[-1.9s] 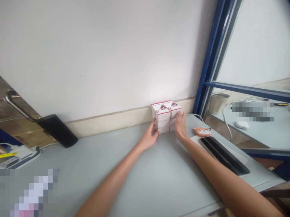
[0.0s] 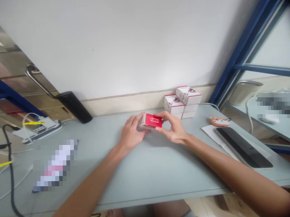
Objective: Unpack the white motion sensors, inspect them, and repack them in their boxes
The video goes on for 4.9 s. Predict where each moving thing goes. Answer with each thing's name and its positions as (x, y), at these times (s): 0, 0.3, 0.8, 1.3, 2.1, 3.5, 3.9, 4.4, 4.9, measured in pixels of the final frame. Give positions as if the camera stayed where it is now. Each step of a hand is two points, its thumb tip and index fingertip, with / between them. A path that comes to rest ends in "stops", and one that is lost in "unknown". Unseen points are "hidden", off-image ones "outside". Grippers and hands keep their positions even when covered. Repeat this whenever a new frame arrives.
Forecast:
white and red sensor box: (151, 121) (152, 122) (146, 124) (146, 123) (147, 120) (149, 121) (144, 120) (146, 117) (147, 118)
small white mounting bracket: hidden hidden (144, 128) (149, 124) (153, 120) hidden hidden hidden hidden
small packet of screws: hidden hidden hidden hidden hidden hidden hidden (169, 108) (176, 102)
left hand: (148, 128)/(145, 115) (145, 128)/(150, 121) (151, 132)/(147, 120) (151, 132)/(140, 116) (151, 129)/(144, 114) (149, 128)/(144, 116) (144, 125)/(146, 117) (145, 124)/(142, 114) (145, 124)/(144, 115)
right hand: (155, 129)/(154, 118) (164, 114)/(162, 123) (158, 124)/(153, 118) (161, 121)/(159, 118) (157, 121)/(158, 120) (165, 118)/(159, 115) (162, 121)/(151, 121) (167, 108)/(165, 107) (179, 102)/(178, 100)

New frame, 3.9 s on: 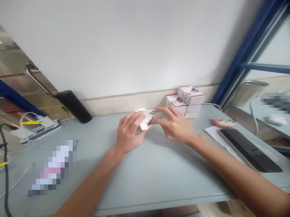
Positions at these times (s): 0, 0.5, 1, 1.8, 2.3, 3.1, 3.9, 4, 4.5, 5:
white and red sensor box: (145, 121) (147, 118) (148, 118) (151, 124) (151, 122) (134, 119) (127, 122) stops
white motion sensor: hidden hidden hidden hidden (157, 119) (168, 112) (157, 119) (156, 121) (156, 131) (145, 126)
clear plastic bag: hidden hidden hidden hidden (158, 119) (165, 114) (158, 119) (156, 120) (156, 125) (155, 114)
small packet of screws: hidden (171, 108) (178, 102) hidden hidden hidden hidden hidden hidden hidden
left hand: (145, 125)/(147, 117) (146, 125)/(143, 114) (146, 125)/(145, 115) (153, 134)/(159, 126) (154, 129)/(155, 114) (131, 118)/(129, 101) (153, 124)/(154, 119) (154, 125)/(155, 120) (153, 128)/(158, 126) (142, 118)/(150, 117)
right hand: (164, 122)/(152, 121) (169, 108)/(167, 107) (181, 102)/(180, 100) (155, 121)/(154, 121) (162, 113)/(162, 114) (181, 101)/(182, 105) (171, 107)/(172, 108) (168, 107)/(167, 108) (164, 111)/(162, 112) (166, 120)/(159, 119)

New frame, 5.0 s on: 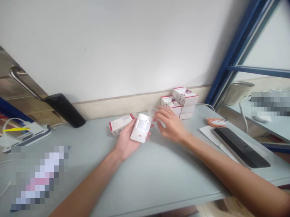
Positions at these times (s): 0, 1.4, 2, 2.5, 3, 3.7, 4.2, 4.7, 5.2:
white motion sensor: (141, 128) (147, 139) (146, 141) (146, 142) (146, 142) (145, 140) (143, 136) (129, 123) (135, 128)
clear plastic bag: (151, 116) (149, 118) (149, 118) (149, 118) (149, 118) (149, 118) (149, 118) (149, 118) (163, 110)
left hand: (138, 120)/(146, 119) (142, 132)/(153, 135) (140, 136)/(153, 134) (141, 136)/(154, 133) (142, 135)/(152, 135) (142, 132)/(152, 128) (139, 125)/(151, 131) (124, 118)/(133, 115) (132, 121)/(140, 121)
right hand: (162, 122)/(155, 121) (183, 90)/(183, 97) (200, 88)/(199, 91) (204, 93)/(205, 94) (201, 96)/(203, 94) (192, 97)/(194, 100) (159, 119)/(156, 121) (152, 129)/(148, 121) (177, 103)/(175, 104)

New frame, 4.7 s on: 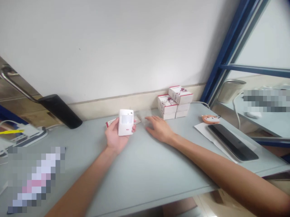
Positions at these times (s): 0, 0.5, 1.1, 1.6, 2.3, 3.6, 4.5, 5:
white motion sensor: (126, 122) (132, 128) (140, 136) (136, 131) (136, 131) (145, 124) (135, 120) (136, 121)
clear plastic bag: (145, 117) (159, 109) (159, 118) (156, 117) (152, 113) (145, 120) (135, 120) (138, 120)
left hand: (121, 118)/(130, 114) (128, 121)/(137, 121) (137, 127)/(146, 123) (133, 122)/(140, 120) (133, 123)/(140, 121) (146, 135)/(144, 125) (135, 120)/(135, 114) (139, 125)/(137, 114)
right hand: (149, 128)/(145, 121) (172, 102)/(170, 103) (166, 111)/(162, 110) (164, 103)/(158, 106) (172, 96)/(157, 101) (147, 132)/(145, 124) (153, 114)/(152, 113) (149, 119)/(152, 119)

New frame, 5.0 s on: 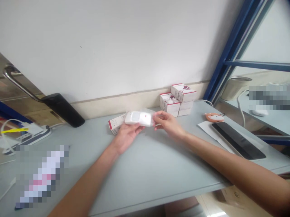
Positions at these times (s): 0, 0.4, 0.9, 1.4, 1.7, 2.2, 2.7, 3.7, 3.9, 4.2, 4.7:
white and red sensor box: (116, 125) (116, 125) (116, 125) (116, 125) (116, 125) (116, 125) (132, 121) (142, 121) (145, 120) (150, 127) (144, 128)
white motion sensor: (138, 119) (137, 118) (144, 121) (142, 117) (142, 121) (145, 130) (156, 112) (146, 116) hidden hidden hidden
clear plastic bag: (140, 118) (140, 117) (145, 121) (143, 117) (142, 121) (145, 129) (156, 112) (147, 114) hidden hidden hidden
left hand: (142, 123)/(139, 111) (137, 120)/(132, 112) (143, 122)/(141, 116) (136, 121)/(137, 120) (131, 113)/(136, 121) (140, 120)/(142, 120) (137, 130)/(137, 114) (145, 129)/(135, 109) (149, 133)/(136, 111) (152, 136)/(143, 117) (147, 130)/(141, 117)
right hand: (152, 116)/(155, 117) (153, 119)/(155, 120) (157, 117)/(157, 119) (154, 116)/(155, 119) (154, 118)/(157, 120) (146, 147)/(139, 119) (151, 124)/(158, 101) (149, 125)/(148, 109) (153, 118)/(156, 105) (152, 124)/(145, 120) (163, 109)/(160, 101)

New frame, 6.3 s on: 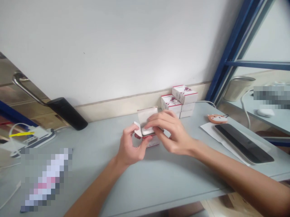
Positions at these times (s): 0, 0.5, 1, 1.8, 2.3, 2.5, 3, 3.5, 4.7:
small packet of screws: hidden hidden (172, 102) (152, 123) (152, 126) hidden hidden hidden hidden
left hand: (149, 137)/(139, 131) (143, 131)/(147, 125) (146, 132)/(147, 125) (150, 134)/(149, 127) (153, 137)/(143, 125) (151, 135)/(144, 125) (149, 134)/(145, 126) (148, 131)/(143, 124) (151, 134)/(141, 118)
right hand: (158, 130)/(146, 131) (161, 121)/(151, 115) (173, 106)/(170, 102) (155, 120)/(155, 124) (154, 121)/(160, 119) (155, 122)/(155, 121) (157, 129)/(155, 128) (155, 123)/(153, 115) (156, 121)/(155, 123)

